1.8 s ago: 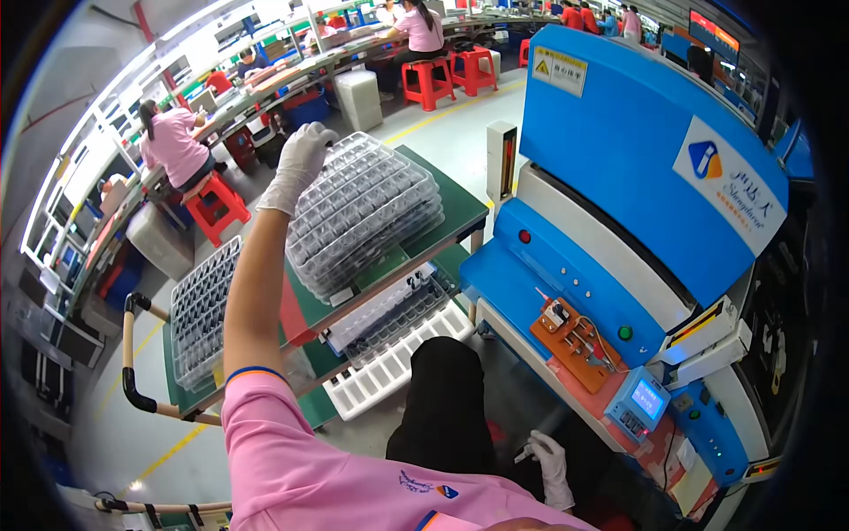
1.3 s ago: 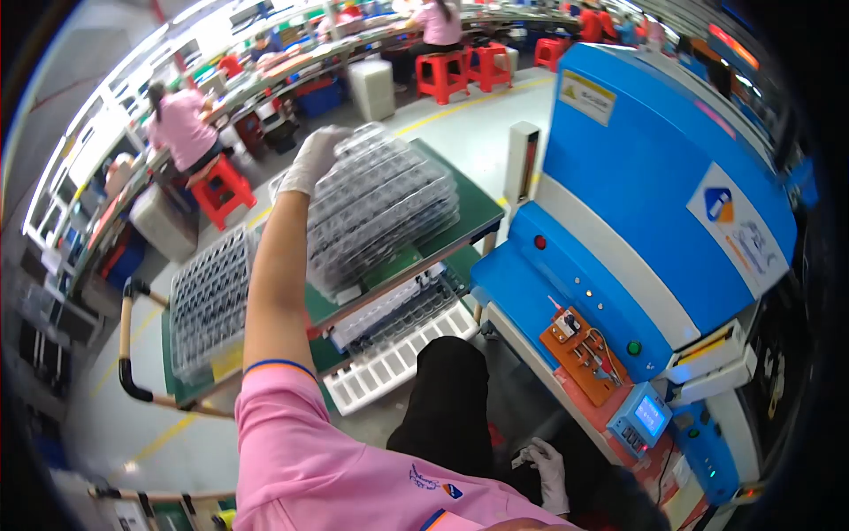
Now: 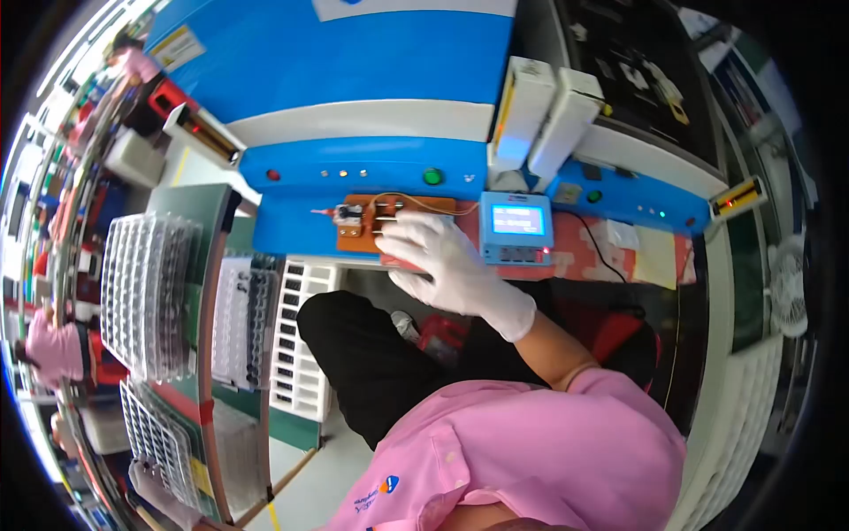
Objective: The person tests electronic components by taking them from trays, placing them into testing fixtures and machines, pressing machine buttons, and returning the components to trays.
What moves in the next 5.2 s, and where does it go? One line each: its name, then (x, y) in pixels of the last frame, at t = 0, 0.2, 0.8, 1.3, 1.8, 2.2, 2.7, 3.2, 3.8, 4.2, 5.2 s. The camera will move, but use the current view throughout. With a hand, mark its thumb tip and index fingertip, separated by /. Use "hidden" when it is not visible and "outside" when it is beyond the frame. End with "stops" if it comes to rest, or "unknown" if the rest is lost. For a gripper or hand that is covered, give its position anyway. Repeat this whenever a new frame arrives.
small black electronic component: (345, 212) (345, 212) (341, 215) (448, 208) (375, 238) (650, 96) hidden hidden hidden hidden (636, 73)
small black electronic component: hidden hidden (317, 253) (341, 213) stops
red-handled toggle clamp lever: (460, 203) (460, 203) (460, 203) (465, 216) (440, 218) (413, 220) stops
left hand: (137, 461)/(135, 455) (167, 419)/(169, 408) (330, 253)/(315, 241) (355, 212)/(336, 206) (356, 210)/(311, 205) (306, 198)/(288, 191) (292, 194)/(296, 189) (291, 197)/(294, 192) (296, 194)/(299, 193) (295, 195)/(300, 193) (597, 253)/(596, 212)
right hand: (394, 270)/(382, 242) (400, 243)/(391, 221) (342, 219)/(340, 205) (447, 220)/(438, 198) (383, 246)/(377, 228) (656, 101)/(643, 89) (633, 48)/(629, 49) (635, 73)/(637, 66) (634, 72)/(634, 63) (636, 79)/(634, 67) (690, 223)/(706, 206)

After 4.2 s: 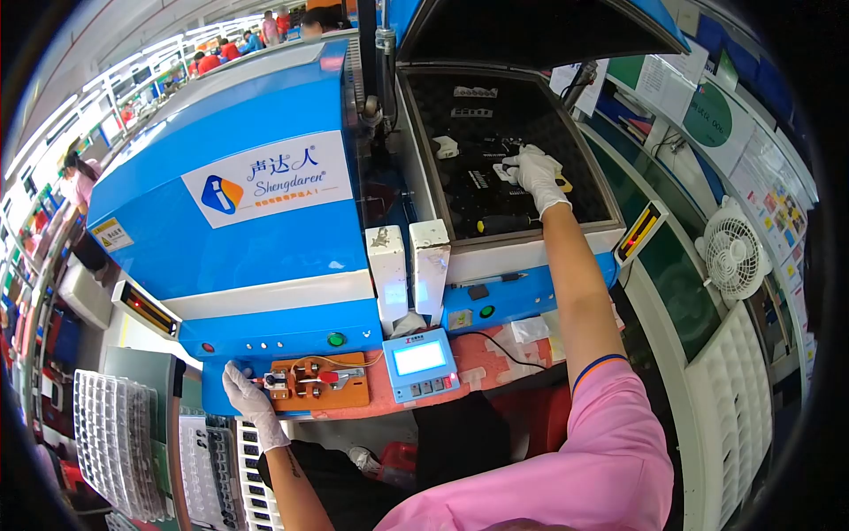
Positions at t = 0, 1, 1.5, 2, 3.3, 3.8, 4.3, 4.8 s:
small black electronic component: hidden hidden hidden hidden hidden hidden (241, 502) (258, 417)
red-handled toggle clamp lever: (328, 377) (328, 377) (328, 377) (328, 377) (328, 377) (328, 377) (355, 368) (355, 367)
left hand: (229, 366)/(234, 361) (504, 358)/(492, 323) (434, 397)/(428, 374) (90, 434)/(79, 419) unknown
right hand: (511, 172)/(507, 162) (597, 282)/(609, 257) (438, 389)/(421, 352) (375, 456)/(359, 436) (364, 477)/(341, 469) (335, 444)/(316, 428) (332, 379)/(323, 355) (267, 385)/(261, 371)

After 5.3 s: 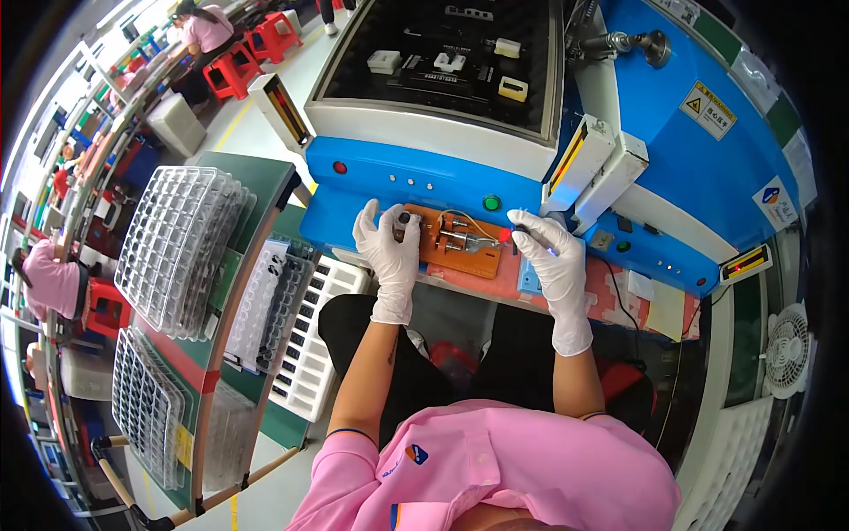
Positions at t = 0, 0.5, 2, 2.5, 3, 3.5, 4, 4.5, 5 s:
small black electronic component: (520, 230) (391, 214) hidden (451, 50) (451, 50) hidden hidden hidden hidden
small black electronic component: (450, 60) (450, 60) hidden hidden hidden hidden (140, 185) hidden hidden
red-handled toggle clamp lever: (509, 240) hidden (466, 241) stops
left hand: (412, 221)/(396, 206) (397, 216)/(365, 193) (361, 198)/(333, 167) (359, 200)/(337, 165) (385, 229)/(371, 192) (316, 299)/(316, 273) (136, 187)/(140, 181) (137, 185)/(143, 176) (138, 422)/(137, 422)
right hand: (515, 235)/(514, 216) (394, 226)/(391, 207) (441, 41)/(455, 28) (494, 204)/(493, 176) (465, 267)/(462, 224) (440, 339)/(427, 315) (472, 353)/(470, 342) stops

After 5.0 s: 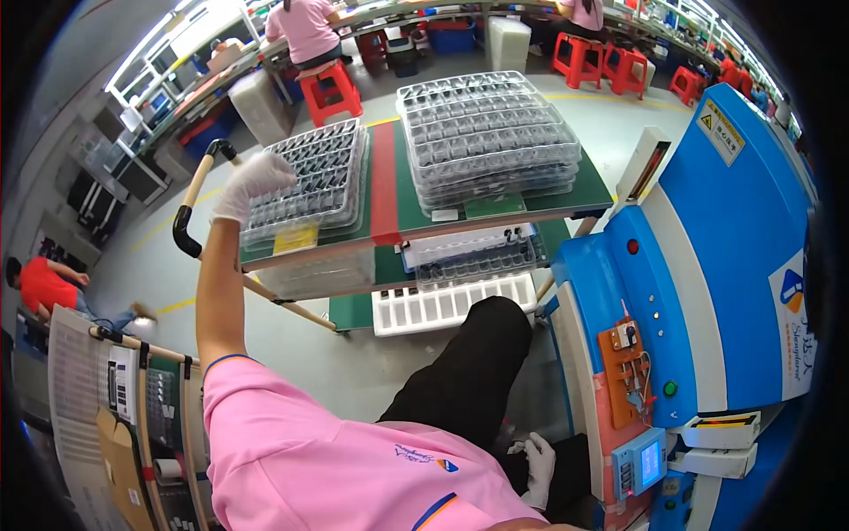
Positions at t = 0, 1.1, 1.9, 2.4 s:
small black electronic component: (630, 332) (630, 332) (647, 336) (656, 432)
small black electronic component: hidden (525, 359) (625, 324) (631, 332)
red-handled toggle clamp lever: (638, 392) (638, 392) (638, 392) (644, 429)
left hand: (292, 184)/(289, 182) (527, 355)/(523, 351) (622, 332)/(629, 313) (632, 344)/(641, 322)
right hand: (527, 443)/(531, 435) (633, 393)/(649, 379) (648, 341)/(659, 331) (652, 433)/(666, 422)

